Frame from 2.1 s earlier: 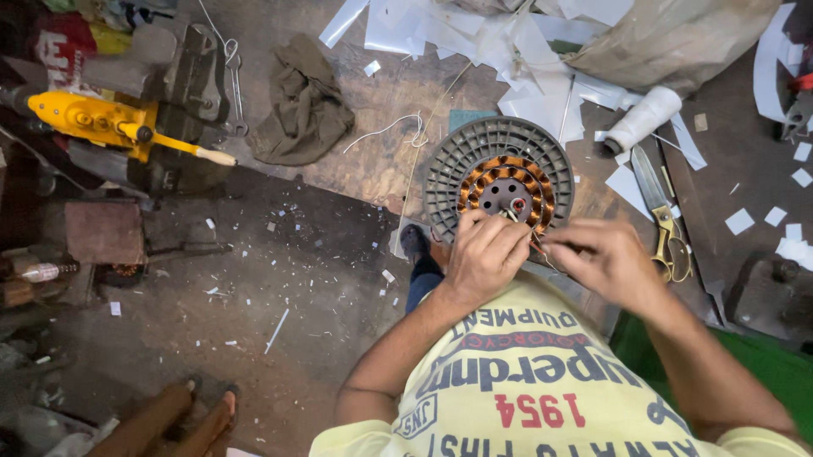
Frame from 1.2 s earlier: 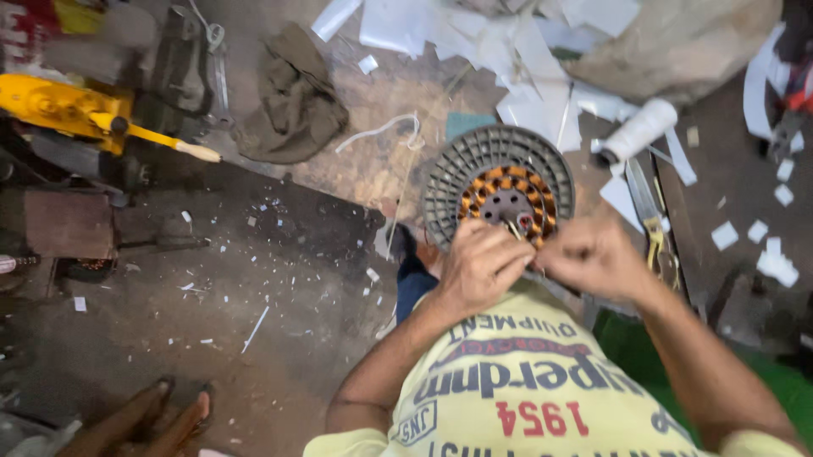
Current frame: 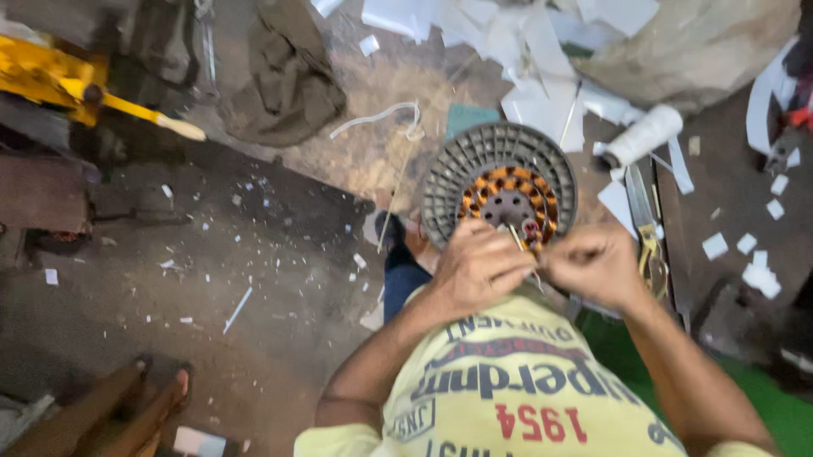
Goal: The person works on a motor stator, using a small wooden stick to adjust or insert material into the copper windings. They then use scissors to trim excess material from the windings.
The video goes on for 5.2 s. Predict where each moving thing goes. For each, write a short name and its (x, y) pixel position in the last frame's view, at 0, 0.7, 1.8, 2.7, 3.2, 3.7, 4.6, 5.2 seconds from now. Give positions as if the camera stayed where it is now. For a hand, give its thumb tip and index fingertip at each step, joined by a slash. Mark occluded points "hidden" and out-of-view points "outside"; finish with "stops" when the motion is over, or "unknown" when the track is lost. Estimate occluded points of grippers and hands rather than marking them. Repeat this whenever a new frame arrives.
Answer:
motor stator with copper windings: (509, 213) (509, 216) (507, 218) (500, 223) (503, 210) (540, 217) (517, 215) (476, 222)
left hand: (530, 278)/(531, 271) (530, 283)/(532, 274) (520, 271)/(514, 258) (495, 292)/(466, 218) outside outside outside (434, 277)/(415, 222)
right hand: (548, 279)/(549, 275) (551, 279)/(552, 276) (533, 257)/(532, 246) (567, 299)/(590, 207) (599, 239)/(587, 167) (614, 220)/(609, 195) (603, 243)/(597, 192) (569, 281)/(560, 199)

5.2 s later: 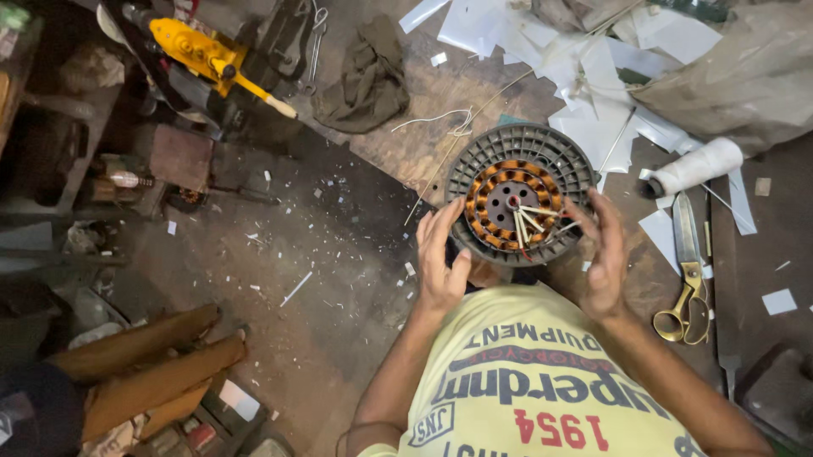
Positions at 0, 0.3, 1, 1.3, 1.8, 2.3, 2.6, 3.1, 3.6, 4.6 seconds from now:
motor stator with copper windings: (513, 206) (507, 203) (524, 208) (525, 207) (526, 206) (529, 205) (533, 208) (530, 205) (526, 204) (528, 212)
left hand: (467, 255)/(456, 201) (504, 270)/(493, 234) (516, 260)/(542, 240) (525, 249)/(536, 236) (527, 248)/(527, 239) (541, 254)/(558, 248) (546, 258)/(563, 250) (545, 256)/(562, 247) (547, 258)/(562, 245) (549, 262)/(559, 255)
right hand: (599, 267)/(603, 193) (594, 257)/(602, 236) (542, 257)/(549, 243) (537, 259)/(548, 242) (543, 255)/(547, 244) (563, 275)/(570, 258) (573, 275)/(582, 268) (572, 261)/(579, 262) (572, 248)/(572, 248) (567, 263)/(570, 260)

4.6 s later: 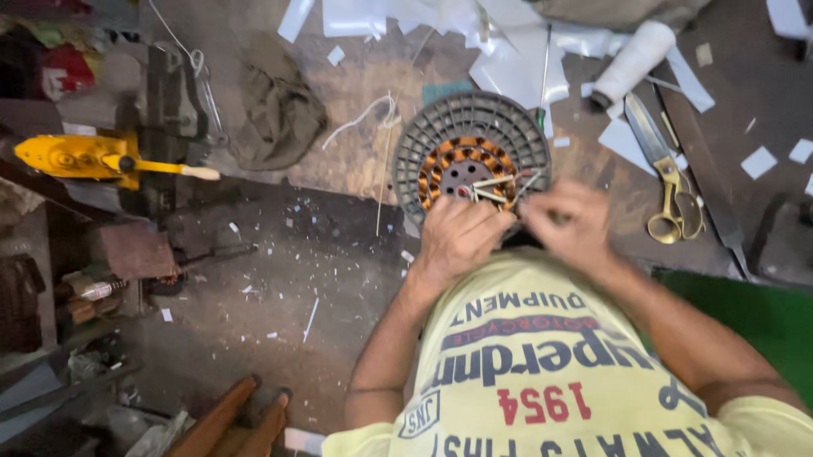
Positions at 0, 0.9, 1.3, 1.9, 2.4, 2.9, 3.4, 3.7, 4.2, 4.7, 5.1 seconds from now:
left hand: (502, 227)/(507, 217) (507, 230)/(516, 222) (507, 230)/(511, 226) (509, 241)/(514, 234) (503, 231)/(503, 223) (502, 232)/(501, 227) (477, 225)/(473, 216) (497, 228)/(497, 217) (497, 226)/(492, 221) (507, 221)/(509, 213) (505, 221)/(512, 210)
right hand: (523, 219)/(524, 216) (535, 228)/(540, 225) (531, 227)/(530, 218) (544, 236)/(544, 233) (537, 248)/(543, 217) (516, 219)/(523, 219) (509, 232)/(509, 221) (518, 227)/(518, 209) (531, 214)/(532, 206) (538, 228)/(542, 220) (534, 227)/(541, 216)

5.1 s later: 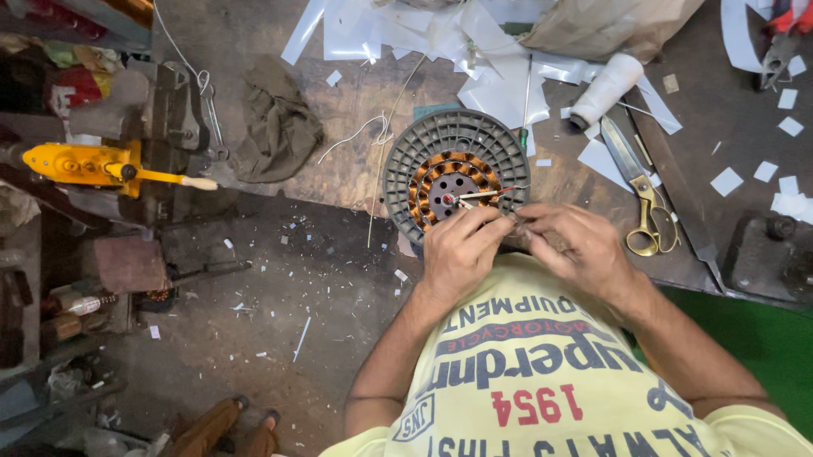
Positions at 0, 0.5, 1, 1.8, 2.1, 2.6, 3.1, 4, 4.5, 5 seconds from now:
left hand: (500, 232)/(507, 221) (505, 227)/(506, 215) (506, 222)/(506, 214) (513, 224)/(513, 215) (514, 228)/(514, 219) (518, 235)/(518, 224) (515, 240)/(517, 230) stops
right hand: (528, 239)/(534, 228) (529, 206)/(531, 207) (524, 204)/(524, 208) (530, 220)/(532, 213) (533, 224)/(534, 218) (539, 231)/(540, 226) (539, 233)/(537, 225) (546, 238)/(547, 235) (530, 234)/(529, 216) (527, 215)/(533, 219)

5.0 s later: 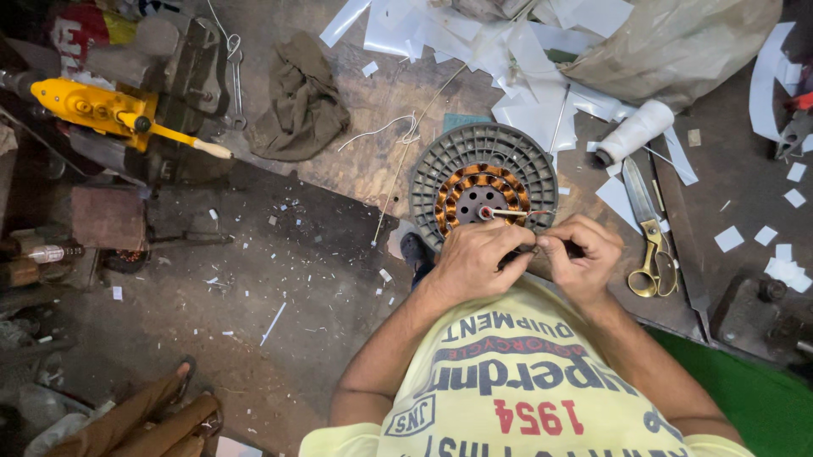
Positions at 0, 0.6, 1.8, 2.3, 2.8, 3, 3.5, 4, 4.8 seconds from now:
large brass-handled scissors: (650, 228) (650, 228) (556, 254) (554, 259) (548, 242) (567, 261) (560, 259) (557, 256) (584, 284)
left hand: (528, 258)/(529, 240) (537, 242)/(534, 235) (527, 247)/(527, 239) (524, 233)/(526, 210) (522, 234)/(521, 222) (524, 236)/(532, 194) (527, 236)/(537, 207) (528, 234)/(538, 208) (507, 248)/(511, 234)
right hand: (543, 233)/(549, 238) (634, 277)/(652, 258) (536, 293)/(565, 273) (535, 302)/(569, 286) (525, 279)/(553, 263) (543, 298)/(574, 287) (538, 298)/(569, 287) (531, 282)/(554, 274) (554, 301)/(579, 280)

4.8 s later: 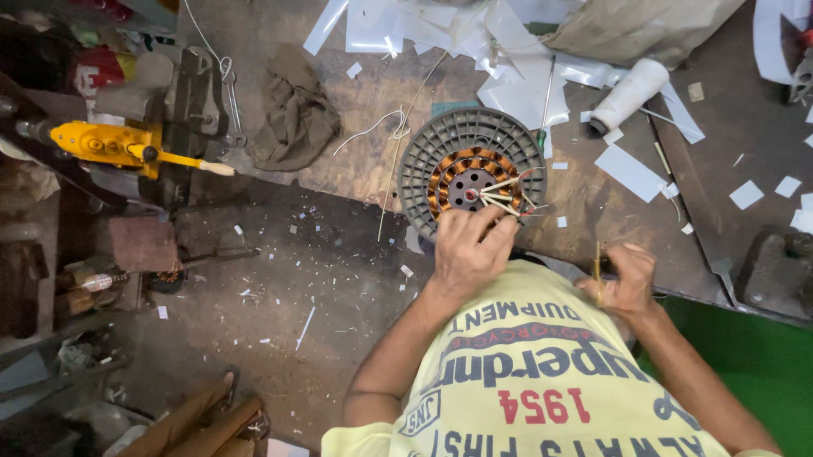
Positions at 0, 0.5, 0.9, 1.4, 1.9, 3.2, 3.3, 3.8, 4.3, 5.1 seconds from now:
large brass-handled scissors: (597, 260) (579, 254) (565, 243) (549, 226) (600, 199) (581, 186) stops
left hand: (509, 231)/(510, 217) (521, 219)/(524, 203) (521, 226)/(526, 214) (519, 232)/(526, 218) (514, 236)/(510, 211) (503, 233)/(497, 222) (504, 243)/(500, 225) (484, 218)/(483, 208) (488, 214)/(486, 207) (484, 231)/(491, 219)
right hand: (571, 280)/(597, 256) (559, 287)/(587, 261) (544, 276)/(575, 250) (526, 258)/(562, 237) (577, 230)/(599, 224) (530, 239)/(519, 219) (524, 229)/(519, 213) (509, 229)/(505, 214) (500, 222)/(507, 206) (512, 233)/(511, 222)

